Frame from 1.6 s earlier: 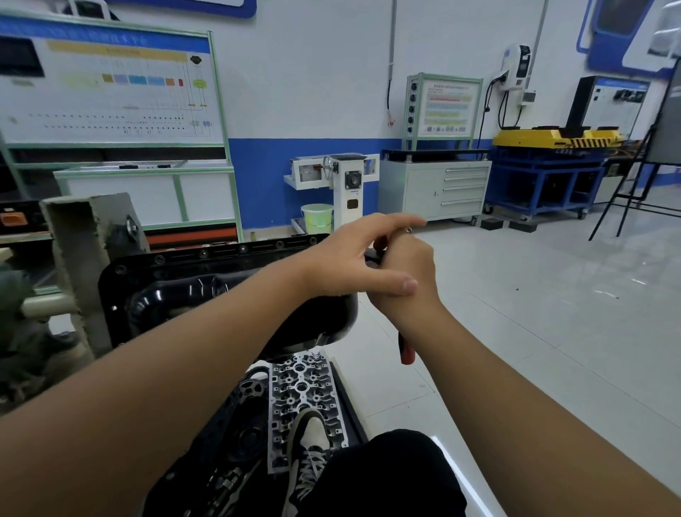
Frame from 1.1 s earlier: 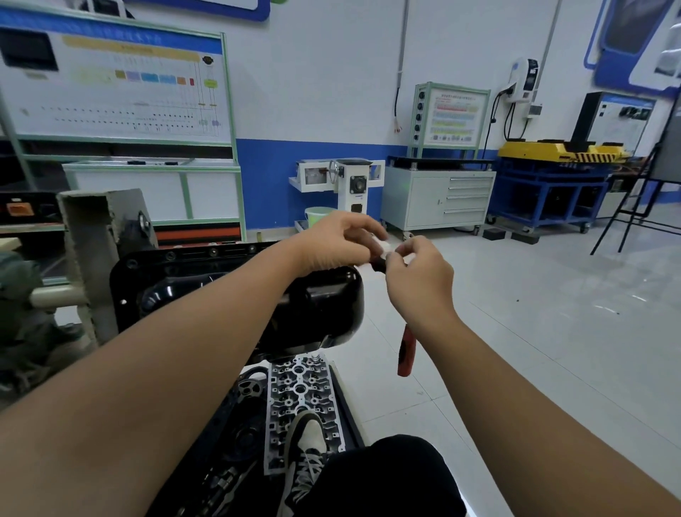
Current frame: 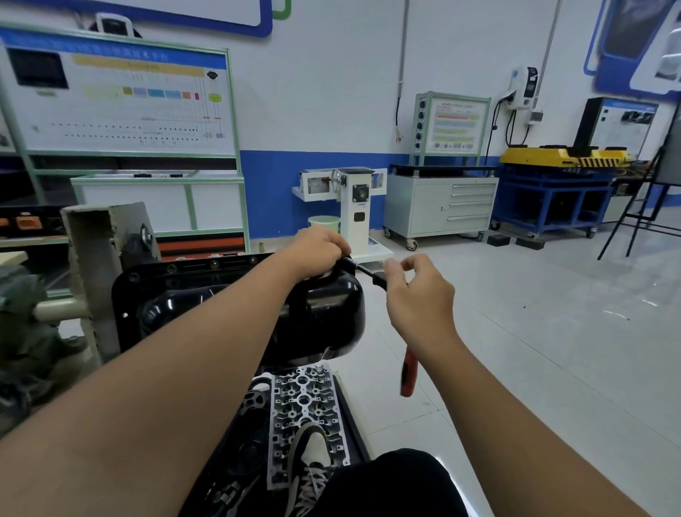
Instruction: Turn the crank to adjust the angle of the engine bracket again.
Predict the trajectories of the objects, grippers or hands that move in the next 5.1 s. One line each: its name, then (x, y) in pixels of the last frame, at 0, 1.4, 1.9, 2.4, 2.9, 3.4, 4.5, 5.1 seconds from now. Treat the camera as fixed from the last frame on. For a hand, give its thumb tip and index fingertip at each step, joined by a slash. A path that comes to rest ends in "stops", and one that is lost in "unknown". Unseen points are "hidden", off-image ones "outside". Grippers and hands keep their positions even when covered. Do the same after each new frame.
ratchet wrench with red handle and black socket driver: (402, 294) (402, 287) (403, 288) (411, 302) (411, 307) (405, 316) (408, 335) (408, 335)
left hand: (329, 253)/(353, 255) (330, 264)/(355, 257) (339, 251)/(361, 257) (335, 251)/(358, 260) (332, 253)/(356, 260) (338, 260)/(350, 267) stops
right hand: (389, 261)/(396, 269) (395, 260)/(391, 267) (386, 281)/(396, 265) (403, 315)/(408, 290) (388, 297)/(401, 294) (387, 317)/(403, 310) (394, 331)/(409, 328) (395, 332)/(409, 333)

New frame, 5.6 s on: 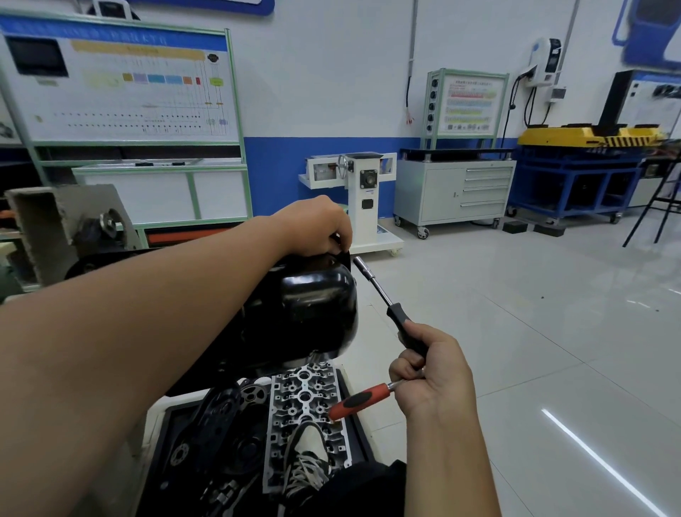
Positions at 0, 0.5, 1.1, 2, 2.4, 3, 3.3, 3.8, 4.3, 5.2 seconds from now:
ratchet wrench with red handle and black socket driver: (411, 337) (400, 324) (403, 317) (401, 295) (403, 299) (391, 309) (403, 295) (402, 280) (401, 298) (401, 298)
left hand: (335, 249)/(344, 252) (319, 239)/(334, 240) (318, 237)/(341, 243) (317, 241)/(342, 245) (317, 242)/(344, 245) (318, 240)/(347, 246) (319, 239)/(347, 233) (312, 241)/(346, 239) (319, 247)/(346, 239) (332, 245)/(347, 250)
right hand: (396, 332)/(412, 336) (386, 321)/(407, 318) (389, 318)/(410, 317) (388, 298)/(390, 280) (377, 294)/(402, 278) (403, 277)/(401, 288) (376, 285)/(402, 274) (384, 249)/(396, 256) (410, 262)/(409, 275) (401, 265)/(404, 278)

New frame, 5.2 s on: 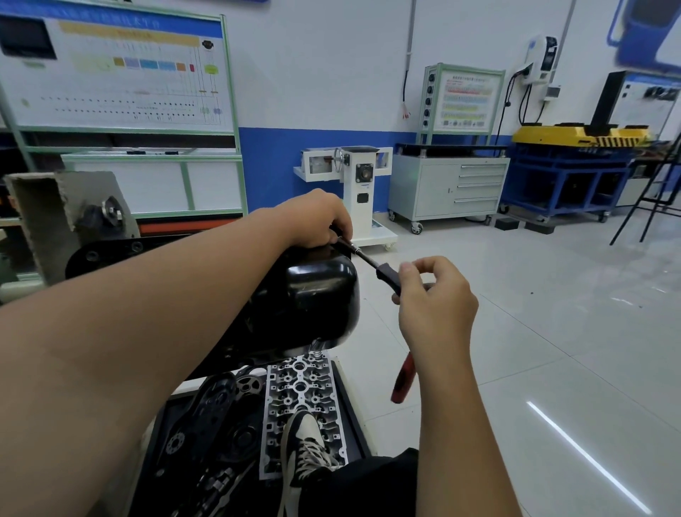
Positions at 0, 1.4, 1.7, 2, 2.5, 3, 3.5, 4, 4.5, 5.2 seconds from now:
ratchet wrench with red handle and black socket driver: (402, 288) (430, 310) (426, 308) (423, 309) (419, 309) (415, 311) (412, 314) stops
right hand: (403, 256)/(406, 269) (417, 298)/(439, 304) (412, 298)/(435, 305) (413, 302)/(434, 308) (408, 302)/(428, 308) (404, 302)/(425, 309) (401, 304)/(422, 312) stops

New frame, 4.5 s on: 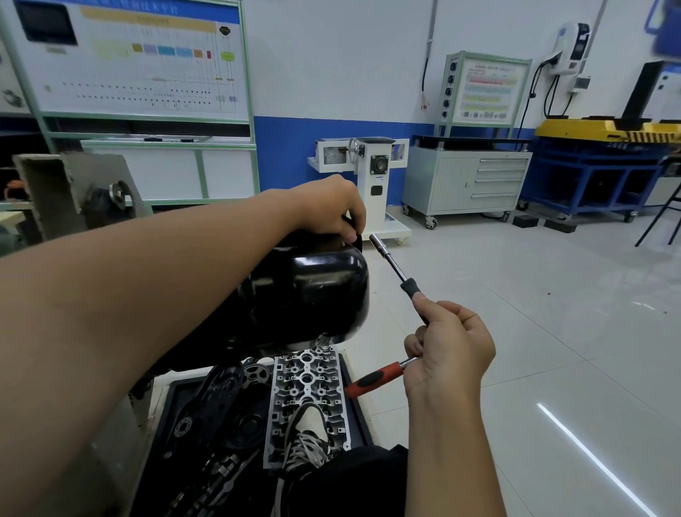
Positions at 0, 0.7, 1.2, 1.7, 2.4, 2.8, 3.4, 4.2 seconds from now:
ratchet wrench with red handle and black socket driver: (422, 311) (421, 312) (423, 313) (422, 312) (420, 312) (421, 313) (428, 298) outside
small metal bolt: hidden hidden hidden hidden hidden hidden (369, 198) outside
left hand: (351, 236)/(357, 235) (352, 232)/(360, 235) (353, 236)/(352, 229) (350, 232)/(358, 234) (353, 238)/(357, 231) (349, 233)/(360, 238) (360, 202)/(368, 204) outside
right hand: (410, 303)/(432, 309) (408, 302)/(430, 309) (409, 303)/(432, 311) (408, 302)/(430, 309) (405, 300)/(428, 308) (406, 301)/(428, 308) (414, 284)/(440, 296) outside

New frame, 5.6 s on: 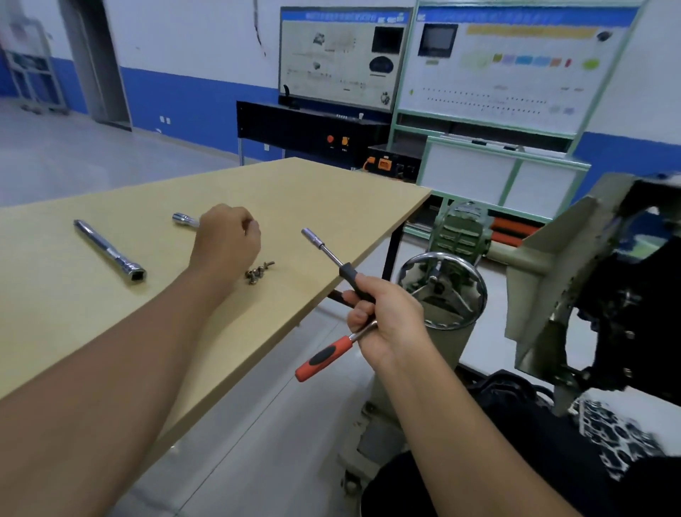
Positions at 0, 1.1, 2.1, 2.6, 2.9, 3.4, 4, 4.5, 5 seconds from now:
ratchet wrench with red handle and black socket driver: (363, 291) (546, 300) (559, 320) (563, 336) (564, 326) (572, 318) (565, 299) (527, 308) (529, 300)
engine with black oil pan and mounting bracket: (644, 309) (644, 309) outside outside outside outside outside outside outside
left hand: (247, 222)/(250, 229) (427, 261)/(418, 276) (431, 330)/(439, 341) (404, 323)/(406, 327) (401, 298)/(399, 323) (399, 307)/(403, 320) (485, 306)/(476, 328) (415, 270)/(402, 278) (471, 331)/(465, 339)
right hand: (353, 285)/(352, 288) (537, 294)/(547, 294) (550, 309)/(556, 310) (552, 328)/(555, 326) (554, 320)/(558, 317) (560, 308)/(565, 305) (555, 290)/(562, 288) (515, 299)/(521, 299) (519, 292)/(525, 291)

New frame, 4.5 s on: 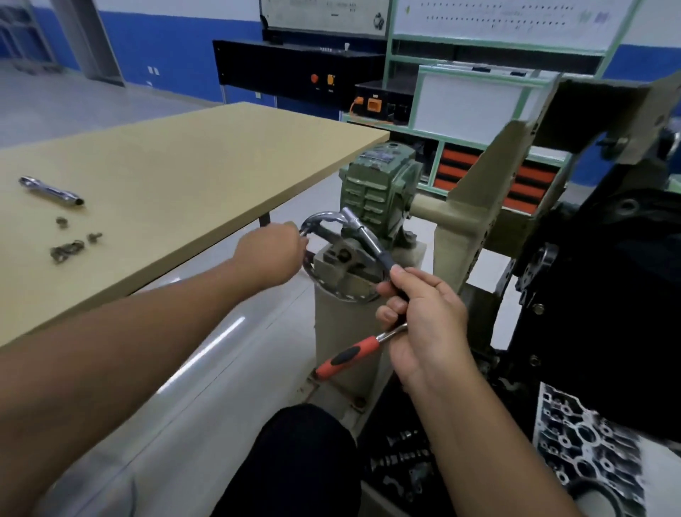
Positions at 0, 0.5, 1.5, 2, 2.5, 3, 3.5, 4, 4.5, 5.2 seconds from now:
ratchet wrench with red handle and black socket driver: (400, 285) (416, 272) (429, 286) (432, 278) (428, 277) (451, 295) (440, 274) (439, 280) (419, 266) (425, 288)
engine with black oil pan and mounting bracket: (612, 314) (614, 303) outside (645, 289) (618, 287) (676, 287) (662, 266) outside (645, 229) (659, 232)
left hand: (304, 234)/(288, 244) (373, 305)/(361, 316) (300, 246)/(290, 273) (350, 247)/(333, 261) (359, 253)/(353, 264) (324, 296)/(322, 307) (357, 268)/(348, 277) (299, 248)/(296, 260) (345, 304)/(347, 305) (323, 306)/(323, 315)
right hand: (385, 274)/(395, 273) (403, 262)/(416, 260) (416, 278)/(429, 277) (417, 265)/(431, 261) (416, 265)/(423, 261) (439, 281)/(443, 279) (426, 256)/(437, 255) (428, 267)/(441, 266) (407, 253)/(416, 248) (411, 275)/(424, 270)

